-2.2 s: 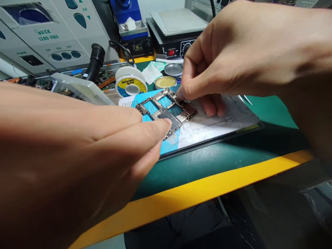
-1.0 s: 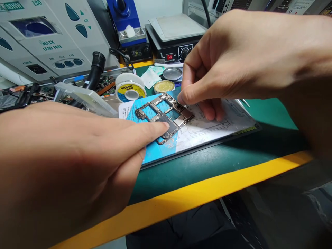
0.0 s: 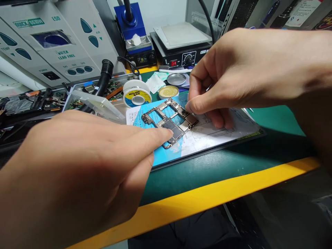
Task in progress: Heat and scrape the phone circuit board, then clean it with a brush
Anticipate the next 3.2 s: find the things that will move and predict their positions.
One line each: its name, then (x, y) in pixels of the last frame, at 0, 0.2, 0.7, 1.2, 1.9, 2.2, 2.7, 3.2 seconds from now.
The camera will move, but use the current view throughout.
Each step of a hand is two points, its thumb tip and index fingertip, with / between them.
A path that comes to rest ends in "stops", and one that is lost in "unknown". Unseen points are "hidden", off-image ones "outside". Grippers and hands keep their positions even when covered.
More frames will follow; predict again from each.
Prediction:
left hand: (149, 147)/(164, 140) (145, 148)/(168, 139) (144, 150)/(162, 148) (144, 147)/(164, 147) (145, 146)/(170, 136) (142, 150)/(166, 144) (142, 150)/(167, 132) (137, 152)/(165, 132)
right hand: (190, 109)/(204, 116) (190, 110)/(198, 119) (192, 111)/(206, 116) (186, 107)/(205, 102) (186, 109)/(191, 115) (181, 117)/(192, 117) (179, 113)/(186, 116) (180, 111)/(181, 116)

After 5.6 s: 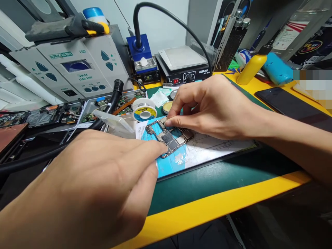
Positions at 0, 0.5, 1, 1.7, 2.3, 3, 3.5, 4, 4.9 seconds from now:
phone circuit board: (169, 136) (167, 136) (165, 137) (164, 142) stops
right hand: (172, 123)/(171, 126) (168, 121)/(173, 125) (170, 120)/(173, 123) (164, 125)/(178, 127) (169, 124)/(180, 128) (165, 128)/(179, 129) (164, 126)/(176, 126) (166, 125)/(176, 127) (172, 122)/(179, 126)

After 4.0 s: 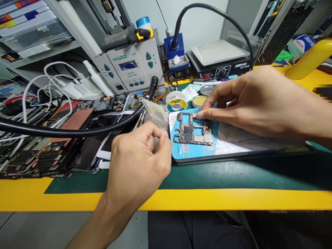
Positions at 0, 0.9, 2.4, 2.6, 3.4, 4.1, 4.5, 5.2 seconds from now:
phone circuit board: (193, 129) (192, 129) (190, 126) (192, 127) (199, 128) (225, 126) (228, 132) (232, 127)
left hand: (165, 136)/(163, 149) (164, 136)/(164, 149) (168, 131)/(169, 141) (170, 133)/(171, 144) (184, 143)/(182, 140) (192, 140)/(196, 130) (195, 141)/(199, 133) (186, 138)/(185, 137)
right hand: (198, 114)/(207, 118) (204, 112)/(210, 118) (202, 111)/(210, 114) (202, 113)/(212, 115) (208, 107)/(214, 116) (242, 103)/(250, 108) (243, 108)/(254, 116) (257, 101)/(276, 105)

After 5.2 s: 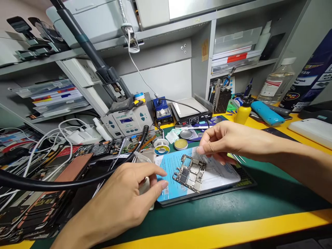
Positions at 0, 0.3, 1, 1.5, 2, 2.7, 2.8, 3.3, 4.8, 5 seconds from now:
phone circuit board: (190, 173) (190, 173) (188, 173) (189, 174) (189, 173) (184, 173) (183, 173) (185, 174) (181, 173) (181, 173)
left hand: (164, 183)/(165, 181) (196, 166)/(199, 147) (180, 168)/(172, 185) (172, 166)/(156, 186) (177, 170)/(163, 190) (174, 163)/(162, 185) (173, 162)/(162, 183) (174, 171)/(160, 191) (174, 166)/(169, 182) (170, 161)/(168, 176)
right hand: (200, 156)/(211, 157) (190, 158)/(197, 158) (195, 168)/(204, 172) (197, 169)/(210, 174) (198, 172)/(210, 176) (195, 169)/(200, 170) (196, 170)/(200, 173) (189, 168)/(201, 174) (196, 177)/(188, 161) (199, 168)/(191, 154)

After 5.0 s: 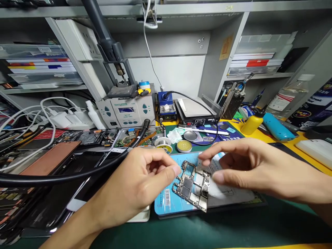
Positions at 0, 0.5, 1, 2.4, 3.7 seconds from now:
left hand: (180, 168)/(175, 185) (181, 164)/(176, 181) (181, 177)/(174, 195) (182, 179)/(176, 187) (175, 178)/(179, 190)
right hand: (215, 181)/(200, 160) (207, 180)/(197, 168) (200, 179)/(206, 189) (200, 188)/(205, 194) (198, 182)/(204, 183)

